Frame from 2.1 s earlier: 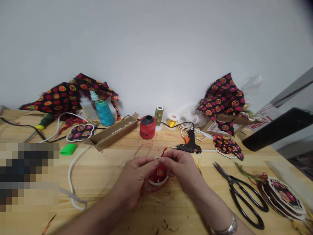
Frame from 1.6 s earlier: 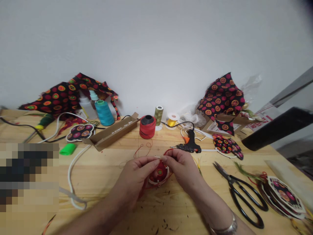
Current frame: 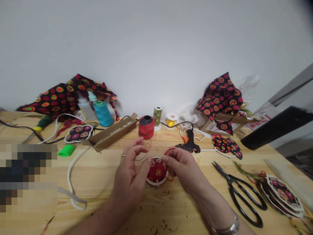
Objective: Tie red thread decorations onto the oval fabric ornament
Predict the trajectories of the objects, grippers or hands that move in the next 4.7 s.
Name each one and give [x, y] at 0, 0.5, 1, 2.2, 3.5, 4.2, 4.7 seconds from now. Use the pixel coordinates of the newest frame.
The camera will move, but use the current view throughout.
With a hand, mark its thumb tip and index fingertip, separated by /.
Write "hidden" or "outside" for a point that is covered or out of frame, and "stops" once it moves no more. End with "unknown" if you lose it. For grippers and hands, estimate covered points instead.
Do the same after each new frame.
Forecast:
red thread strand: [165, 155] [162, 157] [162, 159] [154, 157] [165, 164] [158, 156] [158, 156]
left hand: [150, 157]/[149, 152] [160, 162]/[166, 159] [163, 164]/[165, 164] [156, 158]/[156, 159] [168, 171]/[168, 177] [159, 159]/[161, 163] [161, 160]/[163, 165]
right hand: [161, 156]/[165, 161] [159, 159]/[162, 163] [160, 161]/[163, 164] [156, 168]/[155, 174] [164, 154]/[166, 160] [166, 147]/[158, 155] [154, 161]/[157, 162]

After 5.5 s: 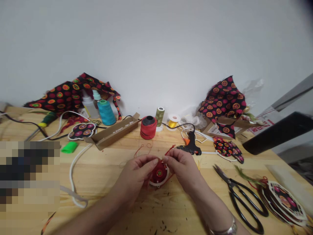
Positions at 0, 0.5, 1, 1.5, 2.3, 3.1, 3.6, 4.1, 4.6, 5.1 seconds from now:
red thread strand: [163, 157] [163, 158] [164, 159] [167, 155] [163, 158] [163, 159] [159, 157] [156, 156] [155, 156] [160, 156]
left hand: [161, 160]/[162, 161] [161, 162]/[161, 168] [164, 169]/[169, 172] [152, 161]/[155, 161] [162, 165]/[167, 164] [164, 167]/[165, 168] [160, 160]/[162, 163] [158, 158]/[158, 159] [157, 158]/[155, 159] [162, 160]/[163, 161]
right hand: [162, 156]/[166, 162] [165, 156]/[166, 160] [163, 155]/[167, 159] [163, 155]/[167, 159] [160, 159]/[164, 164] [159, 162]/[164, 167] [163, 155]/[163, 165] [158, 166]/[156, 173] [153, 183]/[155, 190] [157, 158]/[156, 161]

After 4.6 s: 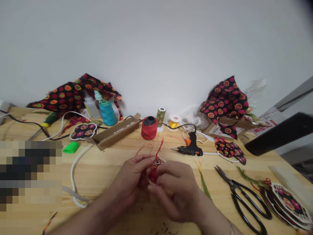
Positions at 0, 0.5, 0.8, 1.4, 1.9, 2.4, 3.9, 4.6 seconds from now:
red thread strand: [156, 157] [162, 157] [162, 158] [165, 158] [166, 159] [166, 159] [167, 156] [165, 158]
left hand: [158, 159]/[157, 160] [163, 161]/[165, 162] [164, 163]/[165, 164] [163, 162]/[163, 167] [166, 164]/[165, 173] [165, 166]/[165, 177] [155, 160]/[158, 151] [163, 165]/[168, 162]
right hand: [155, 184]/[157, 191] [159, 159]/[158, 161] [159, 159]/[161, 163] [167, 156]/[168, 163] [168, 156]/[166, 160] [169, 155]/[167, 160] [164, 158]/[168, 165] [163, 159]/[165, 164]

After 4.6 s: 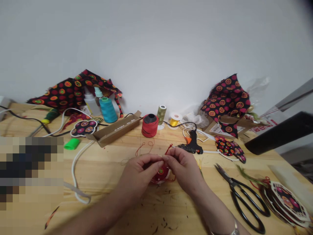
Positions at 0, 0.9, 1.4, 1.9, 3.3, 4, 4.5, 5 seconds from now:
red thread strand: [165, 155] [164, 158] [162, 156] [157, 154] [166, 159] stops
left hand: [163, 162]/[168, 159] [167, 164]/[167, 167] [164, 160]/[164, 162] [159, 156]/[158, 159] [167, 162]/[170, 165] [168, 162]/[170, 164] [163, 160]/[167, 163] [166, 161]/[166, 167]
right hand: [163, 156]/[166, 161] [161, 159]/[167, 163] [166, 156]/[163, 165] [160, 169]/[156, 176] [164, 151]/[164, 157] [164, 152]/[168, 159] [164, 155]/[163, 159] [164, 160]/[166, 163]

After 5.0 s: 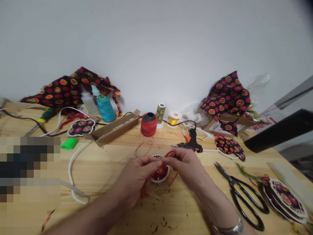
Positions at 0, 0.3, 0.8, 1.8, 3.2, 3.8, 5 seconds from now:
red thread strand: [164, 157] [165, 157] [166, 159] [165, 156] [165, 157] [165, 158] [156, 154]
left hand: [165, 160]/[165, 166] [162, 157]/[162, 159] [168, 169]/[171, 174] [165, 162]/[170, 155] [166, 163]/[168, 164] [168, 165]/[168, 168] [159, 156]/[159, 158]
right hand: [163, 159]/[165, 162] [166, 155]/[169, 161] [168, 152]/[169, 157] [163, 156]/[167, 161] [162, 159]/[167, 162] [161, 160]/[167, 165] [156, 171]/[155, 179]

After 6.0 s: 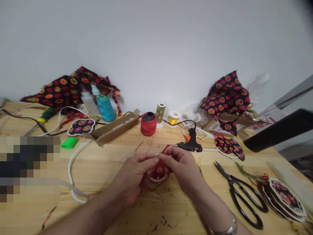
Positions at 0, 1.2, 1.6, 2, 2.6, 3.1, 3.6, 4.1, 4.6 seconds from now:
red thread strand: [161, 154] [163, 154] [163, 156] [165, 155] [165, 159] [165, 157] [165, 154] [163, 156] [165, 158]
left hand: [162, 159]/[165, 160] [164, 159]/[166, 163] [164, 158]/[164, 165] [162, 158]/[165, 160] [167, 167]/[169, 172] [167, 168]/[173, 172] [162, 160]/[162, 149] [164, 162]/[168, 162] [166, 165]/[168, 166]
right hand: [159, 155]/[161, 158] [161, 154]/[164, 161] [160, 158]/[164, 161] [164, 155]/[166, 160] [167, 153]/[168, 158] [165, 152]/[169, 158] [162, 156]/[167, 160] [160, 156]/[165, 162] [161, 159]/[168, 164]

